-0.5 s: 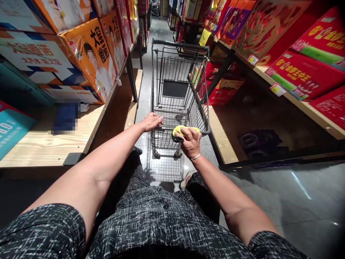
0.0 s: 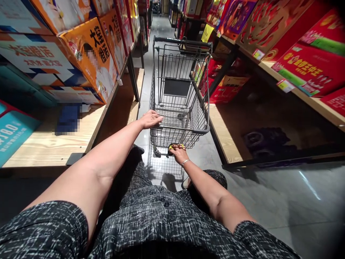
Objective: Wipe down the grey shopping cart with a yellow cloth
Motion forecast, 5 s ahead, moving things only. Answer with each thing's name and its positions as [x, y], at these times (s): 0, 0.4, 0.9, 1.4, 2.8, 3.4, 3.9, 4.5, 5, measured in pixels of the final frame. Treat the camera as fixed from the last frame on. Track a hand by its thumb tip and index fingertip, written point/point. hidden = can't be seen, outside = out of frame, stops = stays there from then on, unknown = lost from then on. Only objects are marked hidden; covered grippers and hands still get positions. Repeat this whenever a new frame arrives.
grey wire shopping cart: [177, 99] [175, 98] [174, 98] [173, 98] [159, 105] [160, 103] [163, 100] [165, 99] [165, 98]
yellow cloth: [176, 147] [190, 125] [161, 124] [195, 122] [176, 130] [175, 128] [161, 139] [166, 148] [174, 127]
left hand: [164, 117]/[160, 124] [159, 122]/[155, 126] [158, 125]/[158, 126] [158, 124]/[158, 124] [179, 146]/[183, 140] [155, 119]/[158, 122] [151, 117]/[155, 127] [153, 118]/[150, 123] [163, 119]/[164, 123]
right hand: [176, 153]/[169, 152] [190, 135]/[188, 123] [165, 130]/[161, 120] [196, 129]/[191, 120] [177, 139]/[175, 125] [177, 132]/[171, 129] [158, 147]/[153, 148] [163, 154]/[160, 155] [167, 133]/[163, 131]

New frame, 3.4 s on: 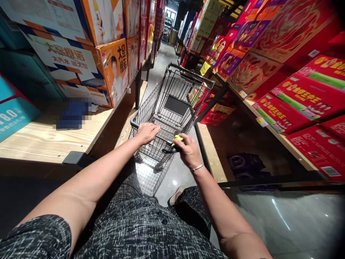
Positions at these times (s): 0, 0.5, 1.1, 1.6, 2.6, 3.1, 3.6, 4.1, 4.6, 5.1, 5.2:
grey wire shopping cart: [167, 117] [169, 115] [170, 113] [171, 113] [170, 112] [173, 115] [178, 116] stops
yellow cloth: [176, 141] [159, 149] [161, 159] [174, 140] [186, 124] [166, 142] [154, 152] [154, 154] [166, 142] [163, 146] [172, 140]
left hand: [160, 130]/[161, 133] [156, 127]/[157, 137] [156, 129]/[151, 133] [166, 131]/[165, 135] [173, 142]/[169, 146] [159, 133]/[156, 142] [156, 136]/[154, 140] [155, 135]/[150, 141] [159, 136]/[158, 141] [155, 138]/[155, 141] [154, 137]/[152, 141]
right hand: [178, 145]/[172, 142] [156, 157]/[150, 157] [158, 164]/[155, 165] [167, 144]/[163, 142] [186, 127]/[182, 121] [165, 145]/[164, 139] [150, 159]/[147, 158] [153, 159]/[147, 159] [160, 147]/[156, 144] [160, 151]/[156, 150] [167, 143]/[164, 141]

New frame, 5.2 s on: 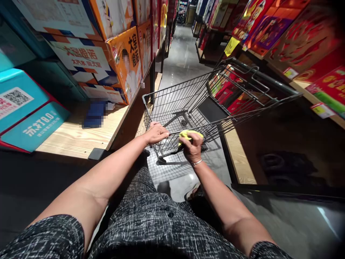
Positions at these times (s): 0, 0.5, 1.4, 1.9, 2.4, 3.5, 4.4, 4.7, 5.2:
grey wire shopping cart: [195, 109] [199, 114] [198, 119] [194, 117] [191, 116] [192, 115] [197, 115] stops
yellow cloth: [189, 137] [178, 130] [184, 129] [170, 151] [194, 125] [191, 135] [223, 129] [195, 142] [213, 139]
left hand: [169, 134]/[168, 138] [163, 125]/[162, 137] [171, 125]/[169, 137] [169, 125]/[169, 135] [169, 118]/[167, 124] [169, 114]/[168, 123] [177, 126]/[179, 118] [191, 134]/[192, 123] [190, 132]/[189, 124]
right hand: [184, 140]/[179, 138] [180, 138]/[172, 130] [181, 138]/[176, 129] [167, 156]/[163, 156] [185, 134]/[181, 128] [185, 141]/[181, 136] [213, 135]/[210, 130] [190, 148]/[186, 143] [208, 142]/[203, 139]

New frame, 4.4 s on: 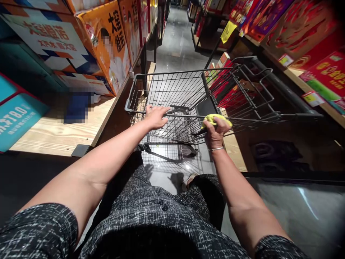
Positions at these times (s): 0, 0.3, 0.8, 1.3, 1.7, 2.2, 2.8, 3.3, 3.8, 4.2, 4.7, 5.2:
yellow cloth: [216, 120] [189, 135] [206, 130] [190, 115] [241, 122] [241, 126] [178, 145] [237, 134] [185, 146] [209, 142] [211, 134] [310, 160]
left hand: [169, 118]/[171, 109] [183, 127]/[184, 115] [182, 124]/[182, 116] [182, 125]/[182, 119] [181, 123]/[182, 117] [178, 119]/[181, 111] [196, 119]/[197, 119] [192, 107]/[190, 115] [203, 116]/[201, 119] [199, 109]/[200, 118] [199, 110]/[198, 120] [195, 108]/[193, 118]
right hand: [206, 126]/[203, 121] [184, 141]/[180, 136] [201, 134]/[197, 131] [192, 123]/[185, 112] [239, 127]/[234, 115] [236, 133]/[233, 122] [172, 148]/[169, 147] [219, 139]/[217, 133] [178, 149]/[175, 146] [204, 147]/[198, 142] [203, 138]/[199, 134] [293, 161]/[292, 152]

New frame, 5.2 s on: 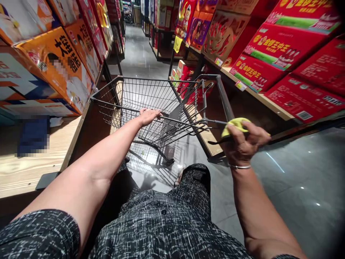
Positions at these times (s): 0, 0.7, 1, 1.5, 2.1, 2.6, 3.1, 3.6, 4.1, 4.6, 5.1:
grey wire shopping cart: [157, 110] [157, 111] [156, 111] [156, 112] [151, 110] [151, 109] [150, 112] [148, 110] [150, 108] [152, 105] [150, 104]
yellow cloth: [236, 127] [200, 128] [232, 125] [189, 122] [184, 107] [180, 92] [181, 104] [181, 117] [164, 130] [216, 99] [136, 119]
left hand: [160, 109]/[162, 119] [179, 120]/[182, 123] [180, 124]/[178, 127] [170, 123]/[162, 130] [168, 128]/[160, 130] [160, 127]/[152, 127] [168, 128]/[169, 114] [168, 124]/[166, 103] [154, 119]/[153, 97] [137, 111]/[136, 95] [126, 94]/[147, 106]
right hand: [230, 131]/[227, 125] [193, 138]/[185, 133] [233, 132]/[225, 123] [196, 124]/[182, 118] unknown

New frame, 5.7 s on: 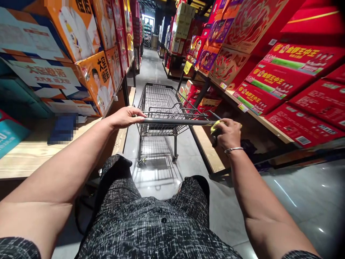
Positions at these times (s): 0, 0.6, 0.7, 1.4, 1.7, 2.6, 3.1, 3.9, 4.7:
grey wire shopping cart: [163, 113] [162, 113] [160, 112] [157, 112] [155, 111] [161, 112] [168, 113] [165, 117] [162, 118]
yellow cloth: [216, 129] [214, 118] [214, 117] [199, 123] [188, 125] [189, 119] [179, 131] [181, 126] [183, 123]
left hand: [146, 120]/[145, 119] [162, 118]/[158, 117] [164, 117]/[160, 118] [155, 120]/[154, 111] [182, 136]/[183, 125] [181, 141]/[177, 132] [171, 132]/[167, 135] [154, 140]/[146, 135] [153, 129]/[143, 129]
right hand: [219, 132]/[214, 128] [199, 123]/[203, 119] [199, 123]/[204, 120] [201, 131]/[196, 126] [192, 134]/[185, 130] [187, 124]/[186, 118] [177, 141]/[179, 127] [182, 132]/[176, 124] [184, 125]/[180, 123]

